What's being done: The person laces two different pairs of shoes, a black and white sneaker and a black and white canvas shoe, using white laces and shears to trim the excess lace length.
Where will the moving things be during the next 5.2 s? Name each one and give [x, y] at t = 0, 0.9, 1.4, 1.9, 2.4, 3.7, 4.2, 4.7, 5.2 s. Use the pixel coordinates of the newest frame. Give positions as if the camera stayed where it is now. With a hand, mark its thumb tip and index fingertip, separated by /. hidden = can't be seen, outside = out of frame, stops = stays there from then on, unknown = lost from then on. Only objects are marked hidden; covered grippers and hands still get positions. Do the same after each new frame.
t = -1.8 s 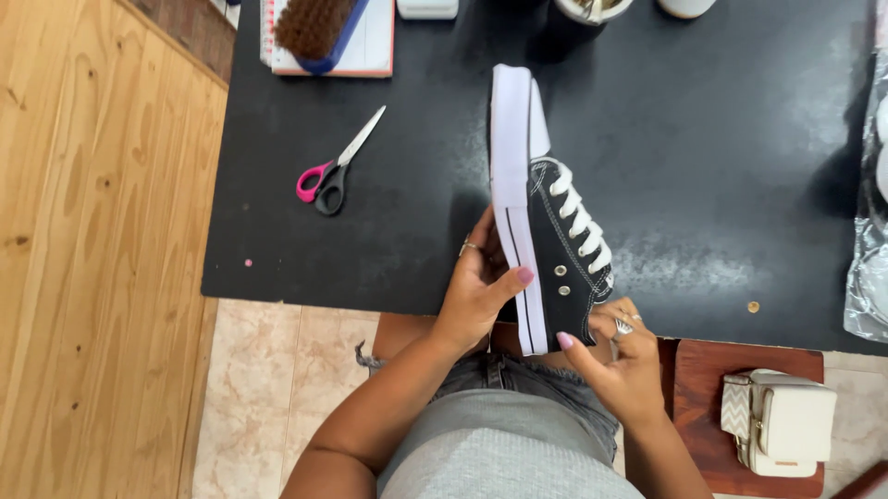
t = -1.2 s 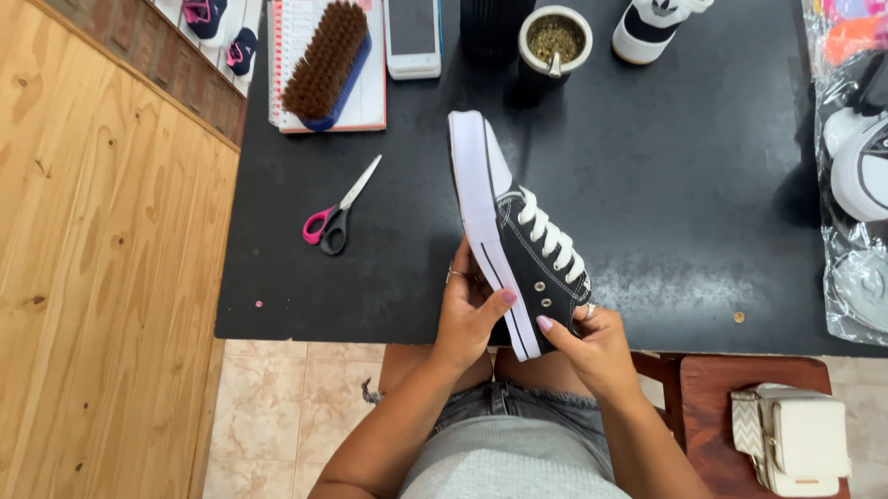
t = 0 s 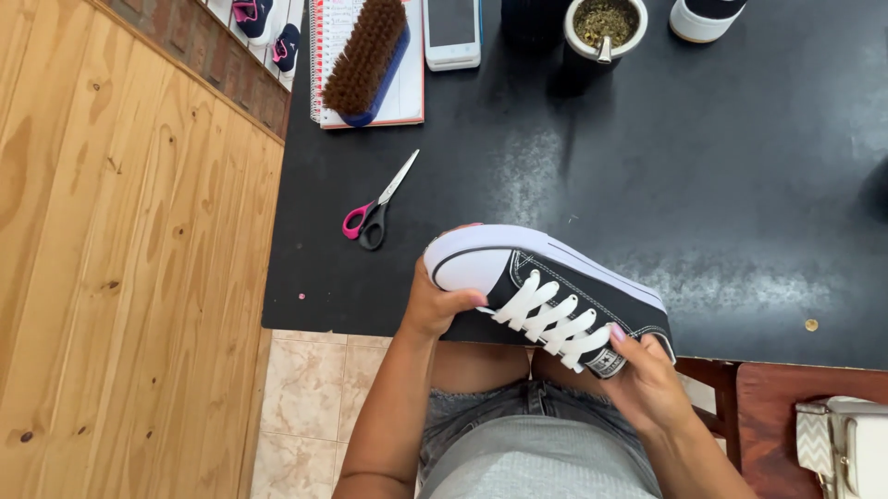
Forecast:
black canvas sneaker with white laces: [552, 294] [592, 333] [576, 323] [574, 322] [544, 309] [533, 249] [536, 250] [540, 248] [559, 243]
left hand: [484, 297]/[476, 227] [464, 258]/[489, 244] [575, 427]/[603, 336] [559, 419]/[582, 331] [619, 453]/[664, 354] [487, 292]/[475, 230] [492, 294]/[479, 235] [487, 292]/[476, 236] [557, 254]/[568, 236]
right hand: [610, 329]/[582, 314] [577, 378]/[563, 353] [564, 360]/[587, 402] [563, 360]/[579, 398] [548, 373]/[565, 341] [603, 200]/[576, 218] [582, 227]/[605, 228] [612, 216]/[656, 220] [646, 230]/[635, 213]

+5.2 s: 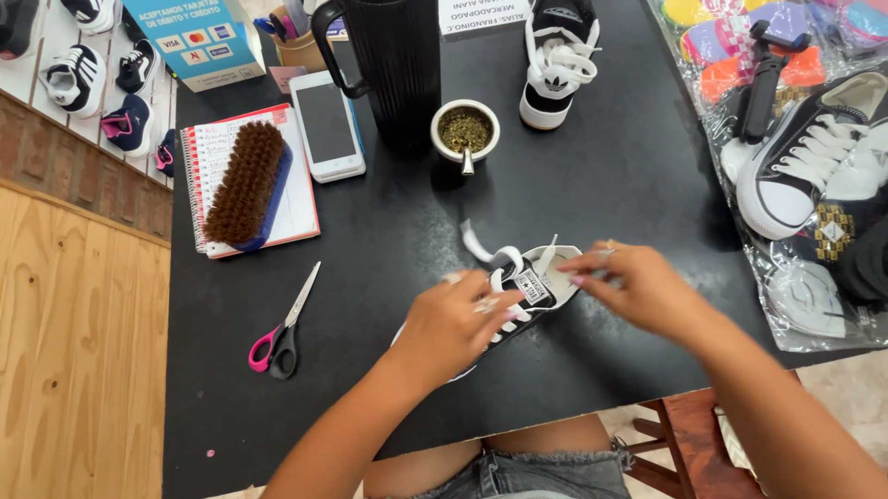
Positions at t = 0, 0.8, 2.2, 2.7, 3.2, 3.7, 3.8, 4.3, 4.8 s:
black canvas sneaker with white laces: [511, 305] [472, 330] [488, 308] [483, 308] [485, 314] [489, 316] [486, 314] stops
left hand: [512, 315]/[516, 297] [540, 291]/[525, 281] [438, 277]/[442, 256] [472, 267]/[451, 290] [487, 271]/[465, 291] [475, 285]/[463, 312] [469, 292]/[456, 319] [452, 282]/[437, 315] [476, 380]/[466, 388]
right hand: [578, 275]/[565, 262] [536, 276]/[540, 270] [641, 239]/[631, 234] [653, 174]/[647, 172] [473, 374]/[525, 282] [464, 372]/[502, 296] [466, 356]/[486, 302] [465, 353]/[510, 288] [466, 351]/[509, 284]

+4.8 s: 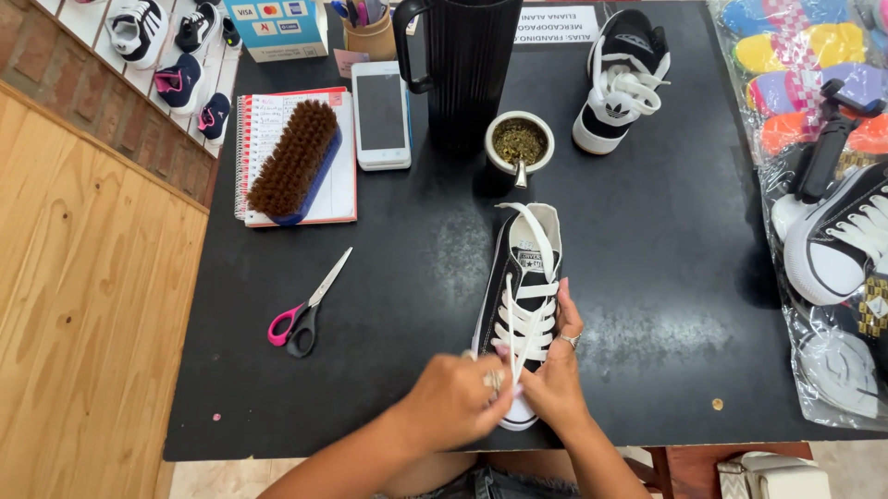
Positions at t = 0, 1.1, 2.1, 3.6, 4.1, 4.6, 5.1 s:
black canvas sneaker with white laces: [520, 313] [509, 320] [521, 311] [530, 307] [534, 300] stops
left hand: [509, 378]/[497, 385] [511, 359]/[505, 266] [534, 361]/[511, 262] [528, 345]/[494, 280] [548, 377]/[516, 372] [506, 317]/[498, 308] [536, 255]/[538, 215]
right hand: [500, 349]/[553, 290] [567, 307]/[565, 290] [569, 330]/[574, 332] [579, 323]/[579, 311] [543, 328]/[531, 299] [582, 254]/[576, 230] [567, 256]/[564, 246]

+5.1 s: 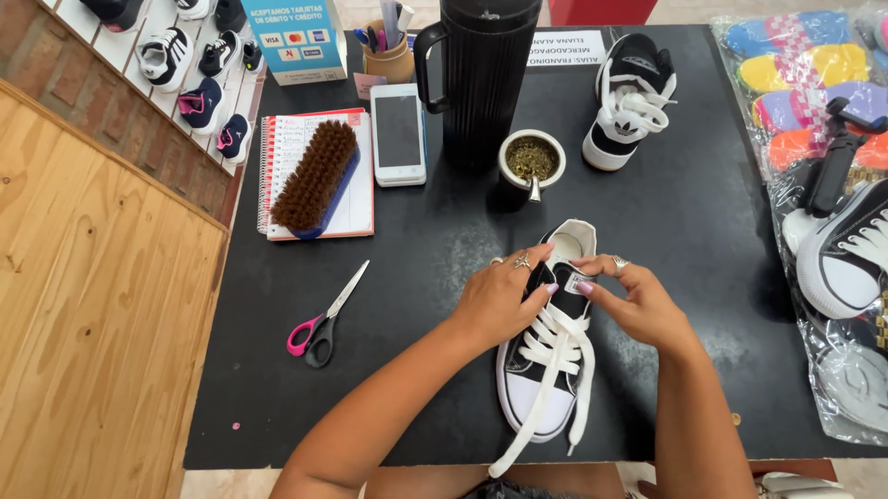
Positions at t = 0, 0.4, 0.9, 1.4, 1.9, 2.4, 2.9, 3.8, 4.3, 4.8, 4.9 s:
black canvas sneaker with white laces: [549, 335] [544, 358] [543, 364] [546, 362] [551, 363] [526, 363] [527, 363] [526, 368] [532, 372] stops
pink and black scissors: [330, 313] [330, 313] [330, 313] [330, 313] [330, 313] [330, 313] [283, 317] [378, 317] [474, 309] [484, 298] [479, 306]
left hand: [549, 291]/[551, 250] [535, 300]/[532, 304] [542, 300]/[544, 293] [544, 281]/[546, 284] [537, 260]/[539, 266] [298, 349]/[274, 337] [302, 343]/[285, 322] [422, 344]/[408, 356] [444, 313]/[441, 284] [446, 299]/[442, 273] [444, 304]/[438, 278]
right hand: [580, 290]/[577, 280] [552, 319]/[550, 306] [544, 323]/[546, 313] [544, 324]/[549, 312] [548, 323]/[554, 309] [529, 330]/[540, 296] [529, 328]/[539, 278] [529, 329]/[532, 311] [544, 324]/[545, 315] [537, 326]/[532, 304] [536, 326]/[534, 301]

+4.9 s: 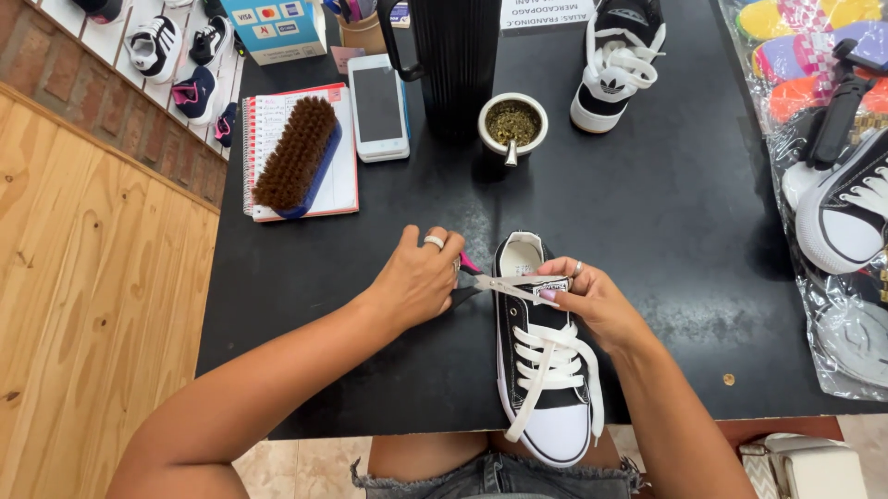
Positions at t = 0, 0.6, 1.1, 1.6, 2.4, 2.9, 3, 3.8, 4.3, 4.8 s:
left hand: [450, 282]/[443, 257] [453, 270]/[442, 260] [449, 261]/[441, 262] [444, 292]/[431, 271] [443, 272]/[434, 270] [446, 299]/[432, 275] [448, 291]/[433, 272] [442, 274]/[430, 276] [444, 289]/[429, 278] [428, 272]/[418, 278]
right hand: [543, 300]/[540, 276] [539, 299]/[539, 272] [539, 299]/[538, 272] [535, 315]/[528, 295] [533, 311]/[527, 292] [531, 310]/[525, 290] [528, 310]/[522, 289] [532, 305]/[526, 285] [525, 304]/[521, 286] [524, 304]/[520, 287]

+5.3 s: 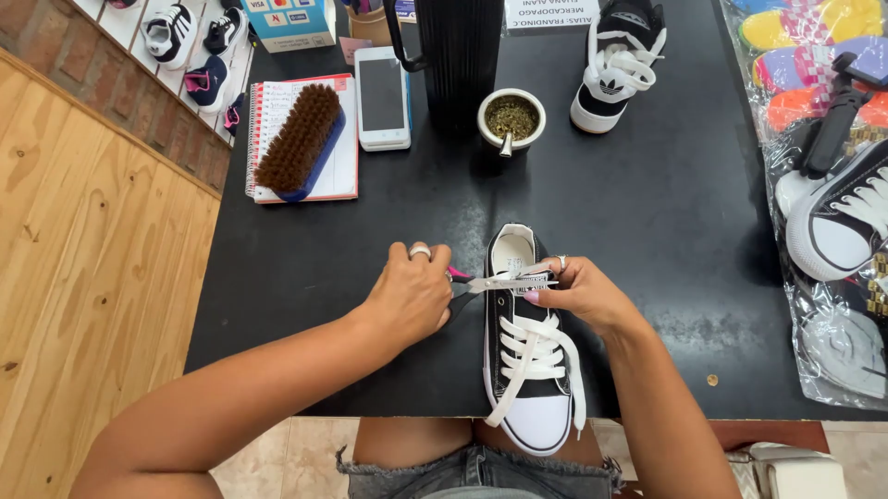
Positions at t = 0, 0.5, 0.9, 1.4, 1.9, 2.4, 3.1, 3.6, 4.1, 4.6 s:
black canvas sneaker with white laces: [526, 340] [522, 339] [523, 338] [518, 344] [518, 344] [518, 344] [541, 342] [538, 343] [530, 345] [517, 355]
pink and black scissors: [477, 284] [480, 278] [478, 274] [401, 298] [411, 321] [385, 341] [471, 291] [481, 267] [490, 304] [486, 276]
left hand: [444, 296]/[427, 279] [441, 278]/[425, 274] [435, 280]/[426, 281] [390, 307]/[396, 376] [411, 356]/[402, 397] [382, 399]/[375, 409] [429, 301]/[419, 286] [480, 307]/[447, 305] [456, 316]/[437, 304] [458, 319]/[438, 302]
right hand: [524, 302]/[523, 283] [517, 302]/[516, 282] [521, 302]/[521, 286] [518, 255]/[523, 256] [438, 278]/[435, 275] [513, 213]/[527, 229] [565, 292]/[553, 266] [540, 294]/[548, 295] [562, 287]/[550, 295] [562, 295]/[553, 297]

